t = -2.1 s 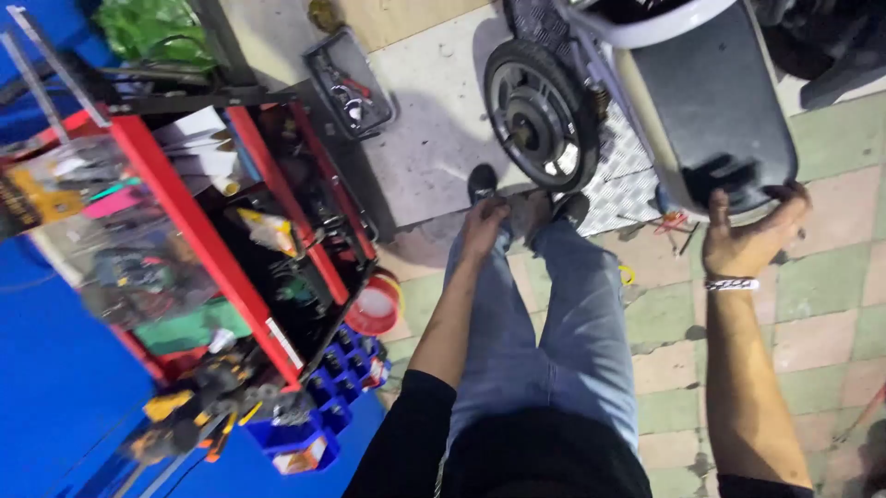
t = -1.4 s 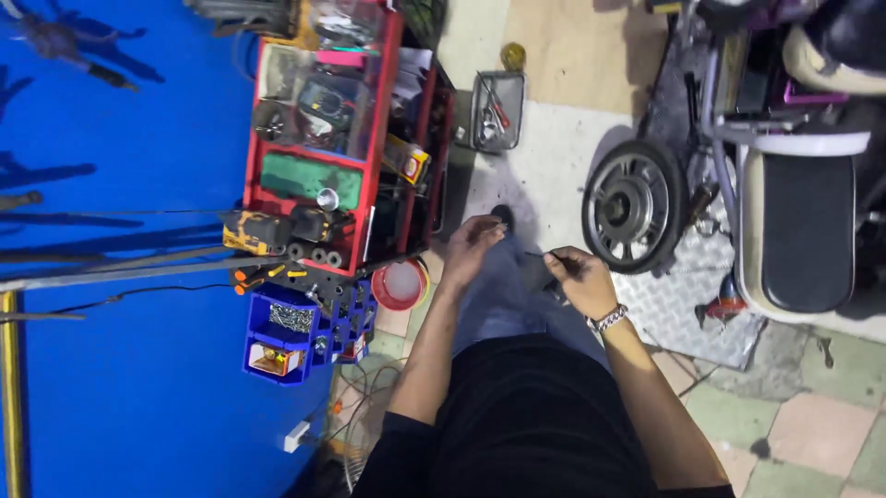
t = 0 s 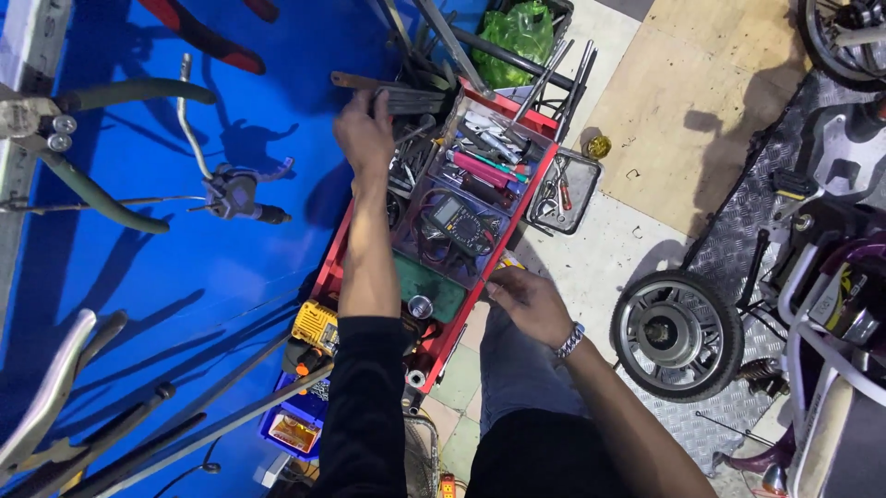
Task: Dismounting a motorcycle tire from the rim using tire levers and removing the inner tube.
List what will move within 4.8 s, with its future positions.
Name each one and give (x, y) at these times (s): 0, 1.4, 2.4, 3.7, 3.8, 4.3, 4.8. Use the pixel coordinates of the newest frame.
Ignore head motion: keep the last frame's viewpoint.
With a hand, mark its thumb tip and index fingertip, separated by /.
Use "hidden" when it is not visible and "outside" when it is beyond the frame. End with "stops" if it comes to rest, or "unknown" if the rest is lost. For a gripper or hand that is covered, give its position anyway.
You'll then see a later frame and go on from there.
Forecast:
short steel tire lever: hidden hidden (632, 412) (639, 342) (652, 363) (679, 381) (681, 374)
long steel tire lever: hidden (566, 239) (667, 465) (682, 385) stops
long steel tire lever: hidden (561, 238) (630, 443) (632, 359) stops
left hand: (384, 92)/(379, 93) (422, 75)/(419, 82) (674, 391)/(664, 402) (678, 347)/(679, 343) (715, 362)/(740, 352) (704, 356)/(713, 351) (705, 356)/(716, 351)
right hand: (489, 288)/(486, 280) (542, 269)/(556, 305) (620, 465)/(613, 470) (636, 352)/(629, 346) (646, 366)/(645, 362) (669, 380)/(683, 382) (684, 386)/(690, 379)

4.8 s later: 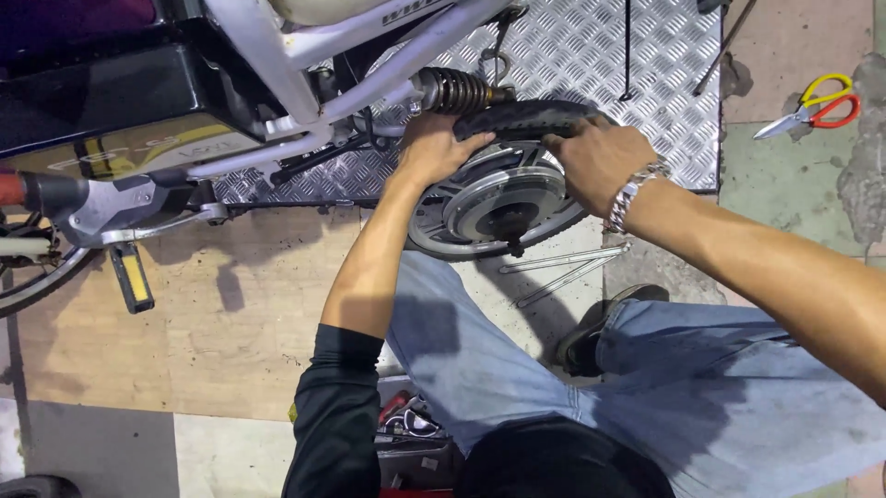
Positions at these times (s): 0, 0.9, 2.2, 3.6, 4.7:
short steel tire lever: (554, 189) (526, 183) (507, 192) stops
long steel tire lever: (559, 259) (559, 259) (566, 260) (710, 199) (706, 142)
left hand: (490, 151)/(472, 130) (502, 152)/(476, 128) (526, 211)/(488, 160) (529, 184)/(484, 188) (531, 182)/(486, 190)
right hand: (577, 161)/(555, 150) (522, 209)/(527, 196) (568, 262)/(562, 254) (718, 214)/(665, 223) (662, 157)/(678, 167)

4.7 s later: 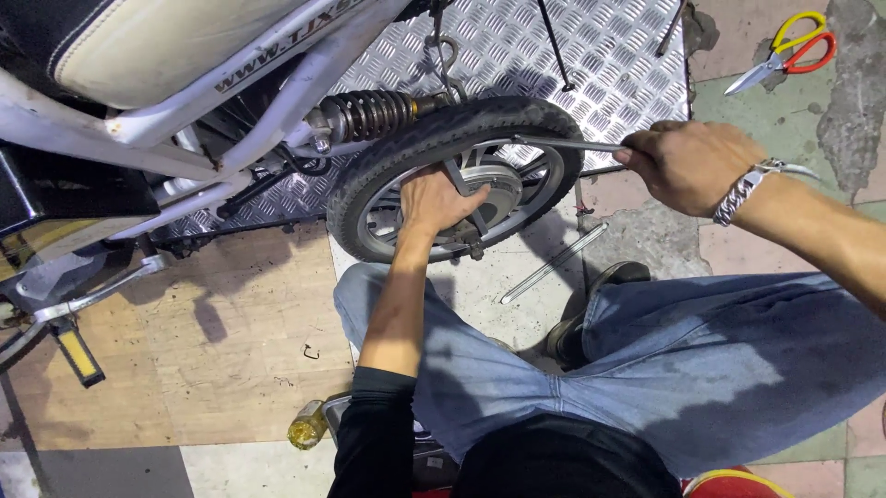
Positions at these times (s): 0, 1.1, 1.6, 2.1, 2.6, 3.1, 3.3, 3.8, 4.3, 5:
long steel tire lever: (651, 154) (570, 63) (592, 195) (519, 219) (635, 190) (639, 108) (625, 97) (573, 251) (609, 223) (656, 133)
left hand: (490, 186)/(444, 200) (491, 200)/(459, 188) (484, 203)/(451, 188) (491, 186)/(453, 165) (483, 190)/(436, 199) (486, 190)/(438, 205) (487, 190)/(438, 204) (482, 206)/(449, 184) (497, 191)/(456, 171) (484, 198)/(433, 213)
right hand: (616, 155)/(638, 160) (588, 69)/(585, 55) (588, 223)/(593, 216) (509, 217)/(517, 210) (614, 194)/(634, 202) (625, 122)/(648, 115) (609, 115)/(642, 98) (553, 226)/(555, 243) (589, 223)/(597, 206) (641, 149)/(648, 153)

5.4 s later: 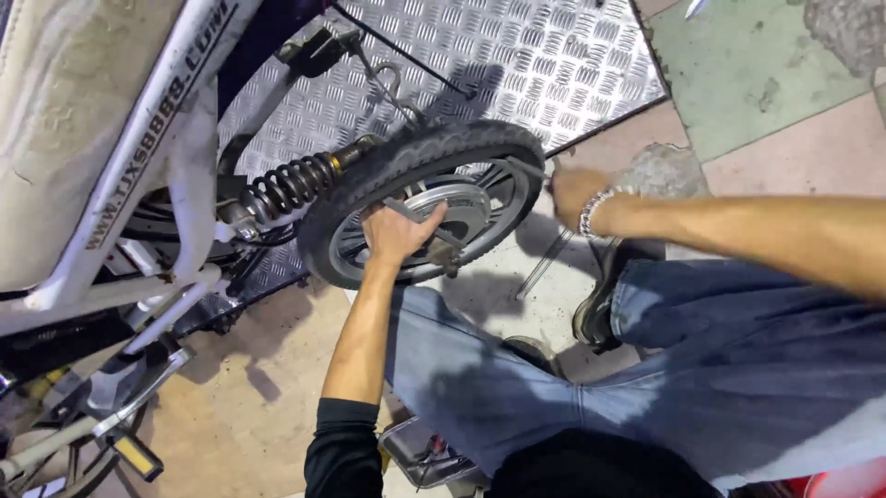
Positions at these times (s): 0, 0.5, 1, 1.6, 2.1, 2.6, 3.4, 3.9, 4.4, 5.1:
short steel tire lever: (421, 221) (422, 220) (424, 223) (428, 231) (417, 216) (418, 229) (313, 332) (294, 335) (273, 317) (281, 370)
long steel tire lever: (574, 194) (559, 244) (620, 163) (620, 133) (508, 226) (568, 263) (567, 234) (593, 224) (605, 140) (551, 193)
left hand: (445, 221)/(408, 212) (448, 213)/(408, 205) (444, 221)/(409, 211) (451, 213)/(412, 201) (448, 208)/(407, 206) (410, 207)/(403, 200) (300, 334)/(306, 328) (286, 345)/(286, 330) (258, 326)/(263, 319) (273, 379)/(271, 370)
right hand: (558, 204)/(568, 206) (539, 228)/(544, 226) (586, 175)/(590, 168) (567, 174)/(579, 162) (494, 225)/(503, 221) (526, 238)/(535, 239) (549, 247)/(567, 246) (556, 234)/(553, 223) (630, 190)/(625, 181) (323, 232)/(338, 205)

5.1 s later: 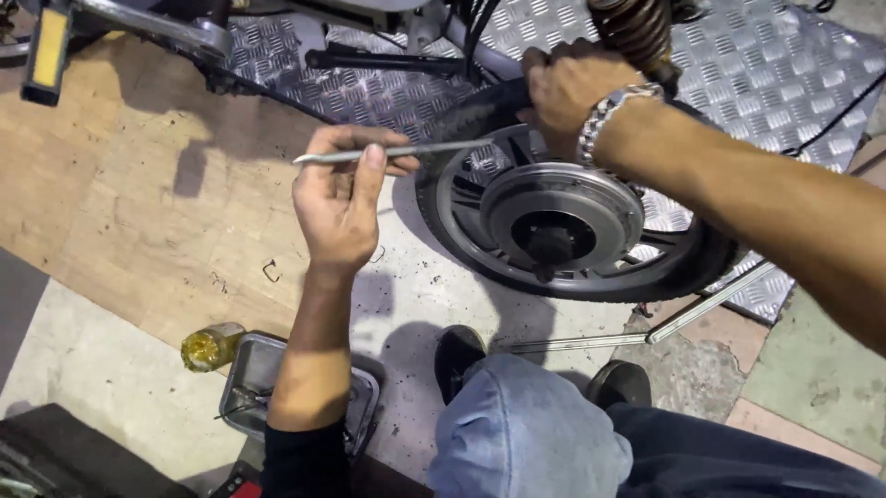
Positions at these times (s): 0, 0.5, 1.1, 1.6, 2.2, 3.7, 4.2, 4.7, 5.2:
hub-motor wheel with black tire: (574, 201) (580, 226) (574, 213) (565, 198) (586, 196) (582, 190) (588, 190) (590, 189) (580, 197)
short steel tire lever: (393, 152) (418, 172) (494, 255) (434, 225) (383, 160) (383, 151) (383, 149) (413, 149) (409, 156)
left hand: (378, 149)/(381, 140) (409, 164)/(416, 164) (460, 307)/(502, 285) (439, 256)/(439, 250) (396, 159)/(412, 167) (406, 160)/(407, 153) (405, 159)/(407, 152) (436, 164)/(405, 144) (396, 174)/(401, 163)
right hand: (521, 99)/(555, 96) (529, 184)/(530, 151) (493, 155)/(547, 149) (507, 162)/(510, 86) (492, 201)/(481, 181) (463, 162)/(478, 174) (473, 164)/(476, 166) (477, 141)/(506, 88) (491, 117)/(539, 96)

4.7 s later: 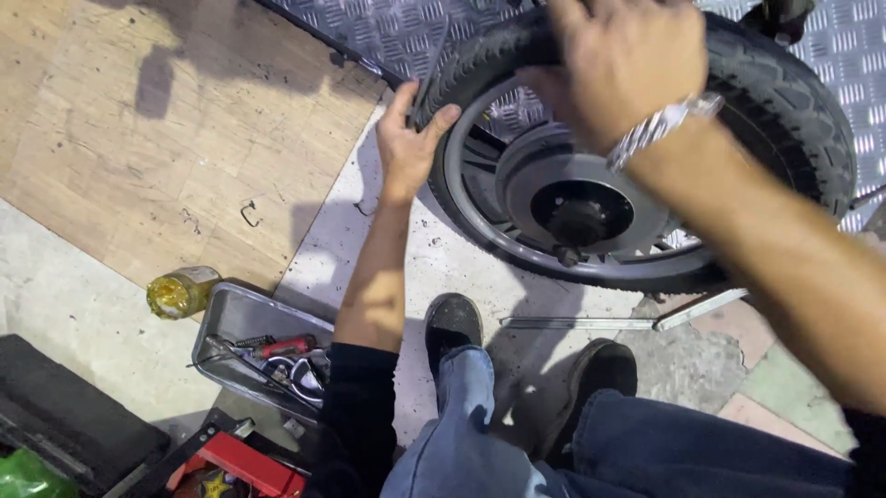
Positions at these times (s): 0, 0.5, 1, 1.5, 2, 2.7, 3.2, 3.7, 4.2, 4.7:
hub-motor wheel with black tire: (630, 159) (617, 168) (618, 169) (618, 169) (623, 171) (627, 184) (627, 169) (627, 169) (612, 177) (580, 203)
short steel tire lever: (426, 86) (423, 95) (417, 98) (452, 148) (441, 169) (406, 151) (474, 185) (476, 225) (826, 299) (864, 273)
left hand: (455, 109)/(417, 79) (404, 119)/(411, 104) (407, 100)/(405, 96) (441, 185)/(443, 157) (437, 207)/(430, 189) (402, 157)/(408, 147) (483, 177)/(501, 195) (458, 161)/(439, 164) (441, 38)/(438, 52) (396, 117)/(431, 164)
right hand: (515, 85)/(565, 14) (537, 54)/(603, 32) (537, 73)/(599, 37) (540, 59)/outside (540, 77)/outside (566, 101)/(565, 17) (510, 169)/(522, 187) (479, 268)/(490, 272) (815, 290)/(790, 272) (845, 231)/(806, 261)

